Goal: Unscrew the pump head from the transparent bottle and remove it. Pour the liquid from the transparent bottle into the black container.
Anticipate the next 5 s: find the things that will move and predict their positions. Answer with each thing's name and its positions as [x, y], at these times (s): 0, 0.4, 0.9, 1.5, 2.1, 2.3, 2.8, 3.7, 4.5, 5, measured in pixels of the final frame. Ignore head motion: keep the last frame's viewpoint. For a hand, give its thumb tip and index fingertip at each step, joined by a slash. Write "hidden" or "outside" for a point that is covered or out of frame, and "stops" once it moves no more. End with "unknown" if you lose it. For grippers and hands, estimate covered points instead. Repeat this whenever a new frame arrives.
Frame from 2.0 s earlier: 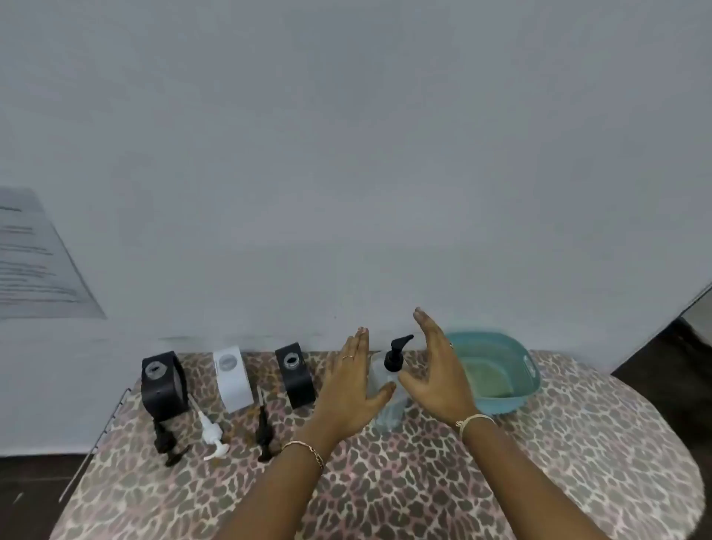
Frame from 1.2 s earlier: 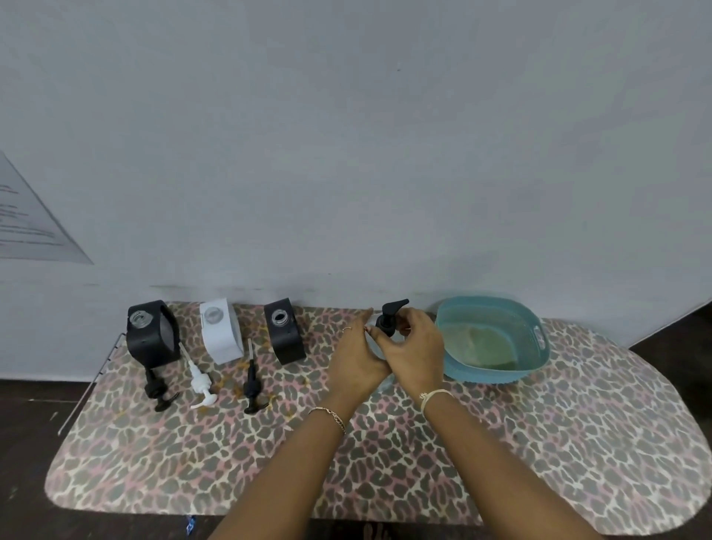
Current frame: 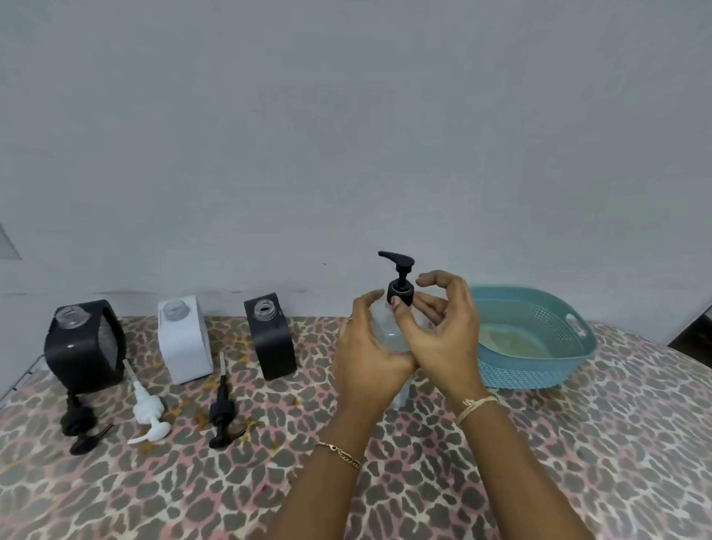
transparent plastic bottle: [395, 347] [397, 376] [398, 382] [396, 382] [399, 384] [398, 381] [403, 378] stops
black pump head with long tube: [400, 284] [405, 284] [409, 282] [406, 277] [403, 278] [411, 265] [495, 192] [540, 336] [496, 389] [487, 389]
right hand: [392, 302]/[416, 279] [393, 293]/[404, 279] [395, 294]/[418, 276] [397, 289]/[401, 278] [383, 293]/[405, 281] [396, 281]/[405, 268] [476, 201]/[471, 196] [525, 347]/[543, 336] [484, 402]/[503, 390] [484, 403]/[497, 386]

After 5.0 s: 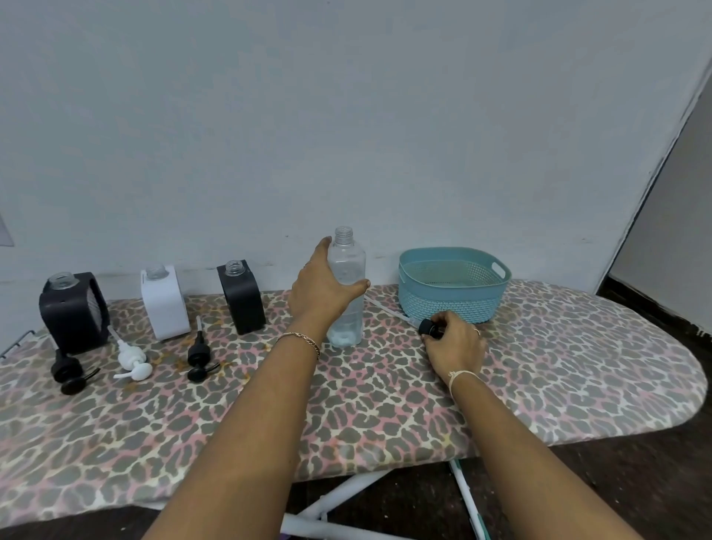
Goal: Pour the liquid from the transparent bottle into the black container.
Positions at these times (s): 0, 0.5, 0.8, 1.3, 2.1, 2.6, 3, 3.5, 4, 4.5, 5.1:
black square dispenser container: [241, 297] [241, 297] [241, 293] [239, 286] [278, 306] [280, 308] [282, 311] stops
left hand: [369, 280]/[330, 236] [377, 271]/[318, 235] [271, 262]/[228, 242] [266, 290]/[222, 275] [297, 315]/[266, 277] [297, 311]/[267, 293] [297, 315]/[271, 284] [296, 320]/[273, 284] [294, 323]/[273, 282] stops
right hand: [426, 333]/[435, 318] [350, 318]/[381, 272] [310, 307]/[368, 253] [317, 289]/[366, 258] [330, 301]/[353, 260] [340, 313]/[332, 263] [345, 310]/[332, 259] [346, 307]/[331, 256] [351, 300]/[328, 250] [353, 296]/[328, 247] [352, 293]/[326, 245]

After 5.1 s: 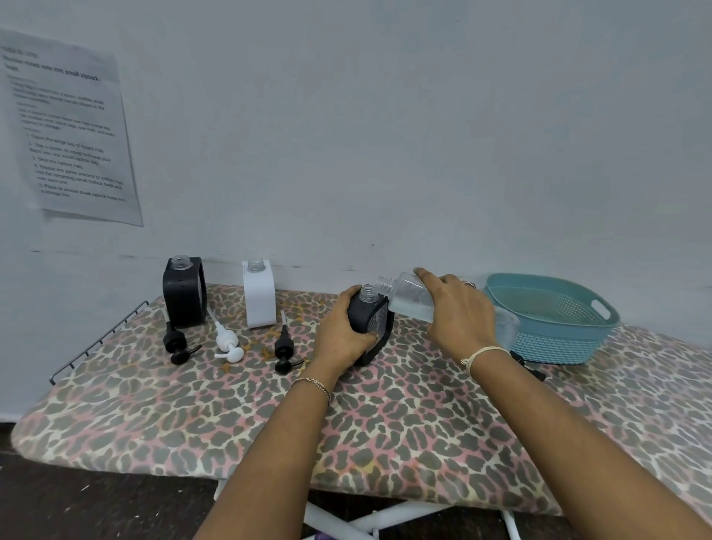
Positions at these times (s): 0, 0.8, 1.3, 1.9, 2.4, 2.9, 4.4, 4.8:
left hand: [379, 336]/[361, 287] [378, 339]/[364, 287] [378, 344]/[362, 287] [376, 351]/[361, 287] stops

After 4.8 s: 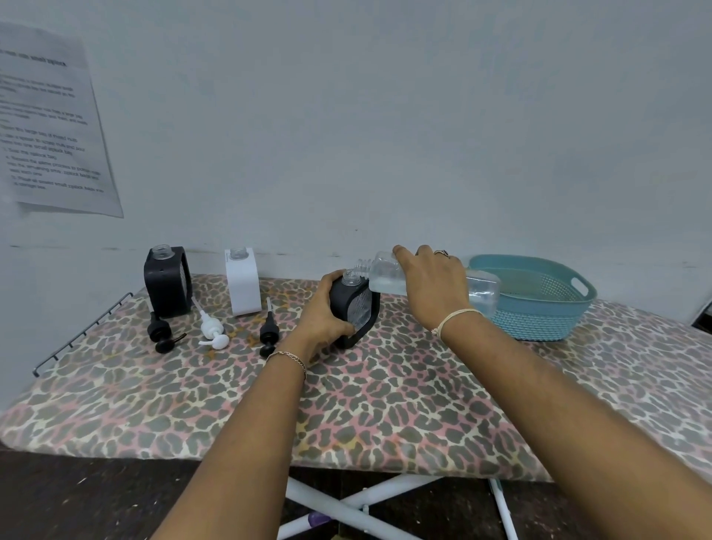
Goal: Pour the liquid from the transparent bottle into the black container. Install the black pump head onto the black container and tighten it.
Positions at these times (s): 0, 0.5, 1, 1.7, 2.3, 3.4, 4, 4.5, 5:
left hand: [355, 333]/[345, 273] [355, 332]/[344, 274] [355, 331]/[344, 273] [355, 332]/[344, 274] [355, 332]/[344, 274] [347, 334]/[346, 275] [345, 336]/[348, 268] [335, 302]/[302, 266] [294, 344]/[266, 318]
right hand: [423, 282]/[402, 244] [422, 283]/[402, 246] [423, 286]/[402, 246] [423, 288]/[402, 247] [422, 287]/[403, 249] [403, 286]/[431, 259] [408, 286]/[448, 268] [386, 308]/[438, 273] [334, 344]/[399, 305]

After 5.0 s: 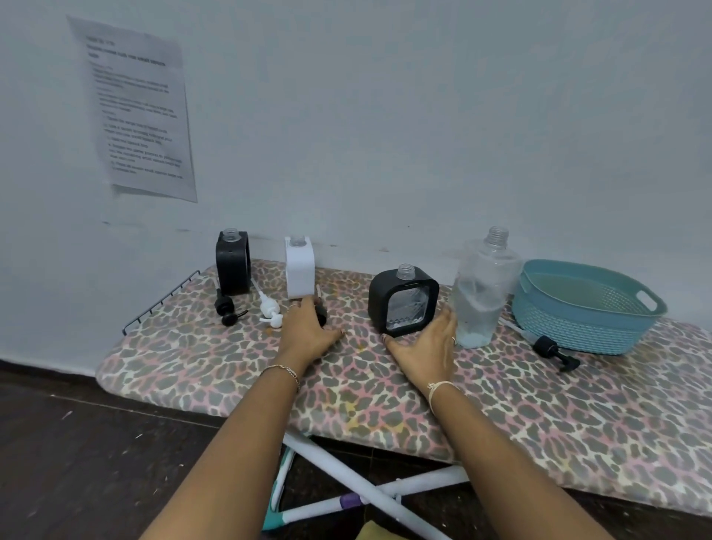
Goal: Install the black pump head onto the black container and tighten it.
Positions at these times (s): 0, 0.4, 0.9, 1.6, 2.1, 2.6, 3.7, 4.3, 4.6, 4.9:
black pump head with short tube: [320, 314] [321, 296] [353, 276] [363, 227] [382, 207] [412, 248] [416, 258] stops
left hand: [345, 330]/[319, 303] [327, 302]/[318, 288] [348, 295]/[353, 270] [369, 233]/[353, 226] [380, 211]/[372, 204] [412, 256]/[406, 245] [428, 270]/[404, 260] [408, 270]/[395, 262] [422, 270]/[400, 265] [422, 268]/[398, 260]
right hand: [383, 334]/[449, 303] [372, 323]/[430, 299] [387, 318]/[426, 301] [393, 327]/[429, 306] stops

